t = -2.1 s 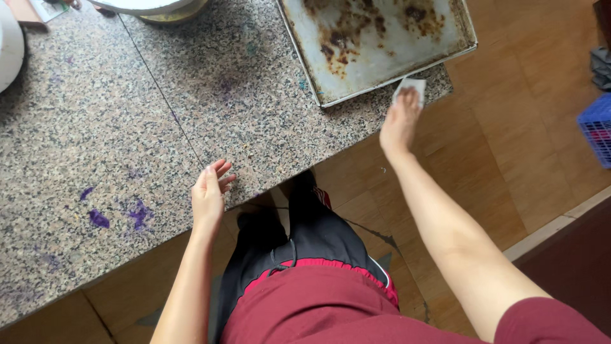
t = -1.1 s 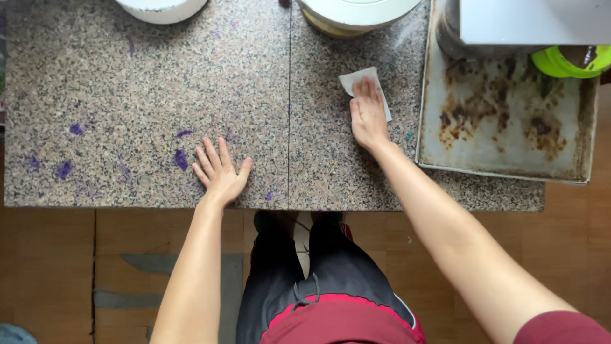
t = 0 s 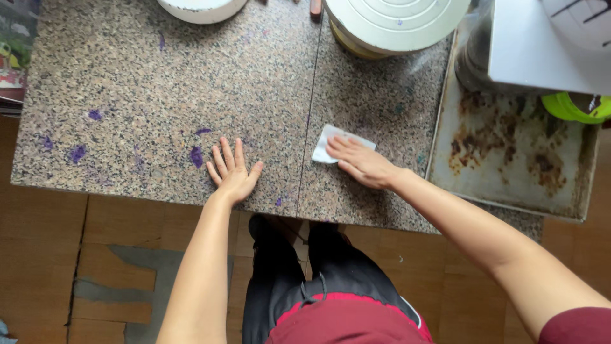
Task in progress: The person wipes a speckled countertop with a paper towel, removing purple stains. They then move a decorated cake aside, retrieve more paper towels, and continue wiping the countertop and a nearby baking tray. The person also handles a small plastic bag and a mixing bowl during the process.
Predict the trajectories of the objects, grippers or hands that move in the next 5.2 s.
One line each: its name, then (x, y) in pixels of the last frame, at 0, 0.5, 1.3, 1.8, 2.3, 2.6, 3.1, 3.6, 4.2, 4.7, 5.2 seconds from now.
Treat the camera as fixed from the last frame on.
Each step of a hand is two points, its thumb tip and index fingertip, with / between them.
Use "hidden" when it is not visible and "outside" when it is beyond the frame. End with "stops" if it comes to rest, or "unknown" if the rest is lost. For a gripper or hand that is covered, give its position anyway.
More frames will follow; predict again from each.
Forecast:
white paper towel: (336, 144) (418, 86) (360, 137) (330, 174) (378, 126) (362, 163) (386, 200) (359, 178) (344, 176) (339, 168) (353, 157)
right hand: (339, 163)/(326, 145) (427, 90)/(428, 73) (378, 141)/(372, 123) (329, 167)/(316, 150) (393, 125)/(386, 114) (359, 180)/(353, 163) (379, 205)/(383, 190) (341, 175)/(357, 169) (347, 188)/(346, 169) (339, 178)/(335, 166) (355, 156)/(353, 148)

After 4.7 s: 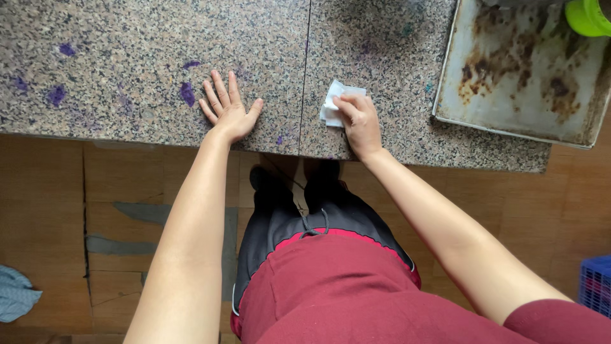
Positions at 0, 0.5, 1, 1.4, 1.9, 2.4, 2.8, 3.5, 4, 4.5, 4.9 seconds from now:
white paper towel: (340, 102) (354, 91) (355, 99) (368, 84) (348, 124) (319, 147) (352, 119) (306, 159) (343, 21) (248, 61) (164, 184)
left hand: (262, 102)/(228, 71) (261, 102)/(227, 70) (261, 102)/(227, 69) (261, 102)/(227, 70) (262, 102)/(227, 69) (263, 104)/(226, 71) (263, 104)/(229, 71) (256, 101)/(227, 76) (253, 104)/(225, 80) (149, 176)/(149, 161) (90, 196)/(90, 178)
right hand: (340, 114)/(336, 100) (356, 90)/(355, 80) (359, 103)/(364, 98) (375, 88)/(372, 86) (365, 119)/(352, 118) (338, 155)/(322, 146) (359, 125)/(351, 123) (320, 160)/(309, 156) (353, 31)/(343, 21) (270, 70)/(257, 70) (187, 174)/(167, 177)

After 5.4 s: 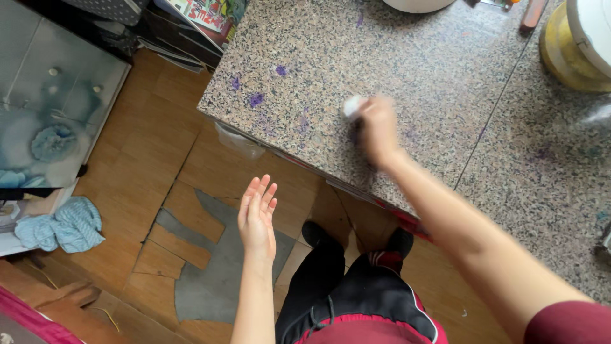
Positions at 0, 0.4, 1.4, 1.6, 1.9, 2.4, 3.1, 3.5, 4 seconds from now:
white paper towel: (353, 106) (342, 111) (432, 50) (381, 50) (319, 50) (238, 111) (282, 16) outside (223, 111)
left hand: (255, 193)/(258, 177) (228, 183)/(232, 167) (270, 118)/(276, 108) (252, 87)/(258, 78) (245, 62)/(249, 53) (224, 54)/(228, 47) (196, 48)/(200, 38) (181, 49)/(186, 40) (169, 61)/(173, 53)
right hand: (365, 116)/(358, 118) (358, 126)/(345, 121) (435, 64)/(431, 59) (281, 110)/(275, 103) (337, 64)/(322, 58) (257, 119)/(238, 111) (236, 96)/(223, 90) outside (241, 115)/(224, 108)

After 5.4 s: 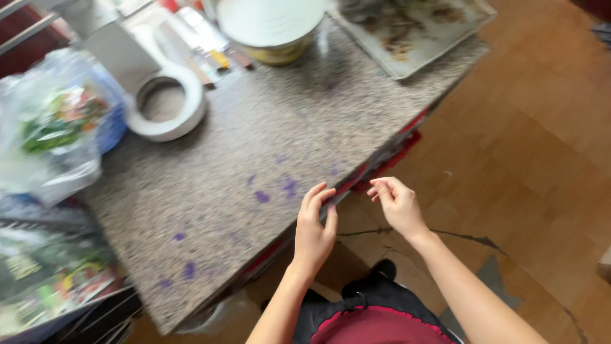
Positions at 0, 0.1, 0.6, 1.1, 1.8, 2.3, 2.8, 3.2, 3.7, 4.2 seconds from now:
left hand: (330, 206)/(330, 190) (381, 180)/(381, 164) (556, 131)/(563, 118) outside outside outside outside outside stops
right hand: (376, 185)/(372, 183) (414, 182)/(406, 178) (576, 148)/(563, 142) outside outside outside outside outside outside outside

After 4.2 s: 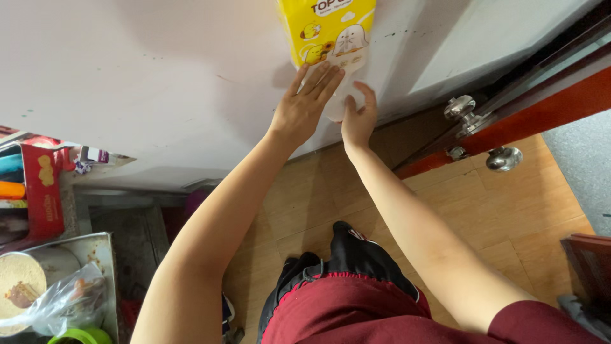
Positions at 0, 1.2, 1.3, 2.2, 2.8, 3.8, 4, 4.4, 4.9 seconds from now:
folded white paper towels: (342, 102) (329, 193) (313, 212) outside outside outside outside outside outside
left hand: (317, 102)/(339, 70) (303, 168)/(310, 129) (301, 239)/(294, 193) outside outside outside outside outside outside
right hand: (348, 100)/(352, 85) (330, 206)/(337, 202) (317, 240)/(320, 230) outside outside outside outside outside outside

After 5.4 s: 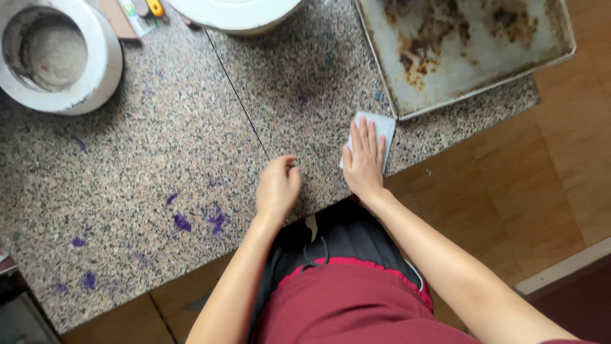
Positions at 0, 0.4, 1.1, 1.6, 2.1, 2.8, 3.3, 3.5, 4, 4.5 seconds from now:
folded white paper towels: (370, 137) (319, 147) (271, 112) (186, 127) (179, 241) (122, 290) (37, 328) (67, 232) (16, 278) (2, 300)
left hand: (294, 168)/(291, 158) (235, 160)/(180, 138) (237, 164)/(180, 143) (229, 167)/(165, 149) (150, 278)/(96, 304) outside outside outside (5, 330)/outside (31, 302)/outside
right hand: (346, 150)/(355, 125) (308, 170)/(301, 150) (273, 136)/(252, 120) (190, 153)/(169, 137) (182, 264)/(161, 248) (141, 310)/(117, 296) outside/(23, 339) (74, 255)/(56, 231) (26, 292)/(25, 283) (35, 318)/(10, 314)

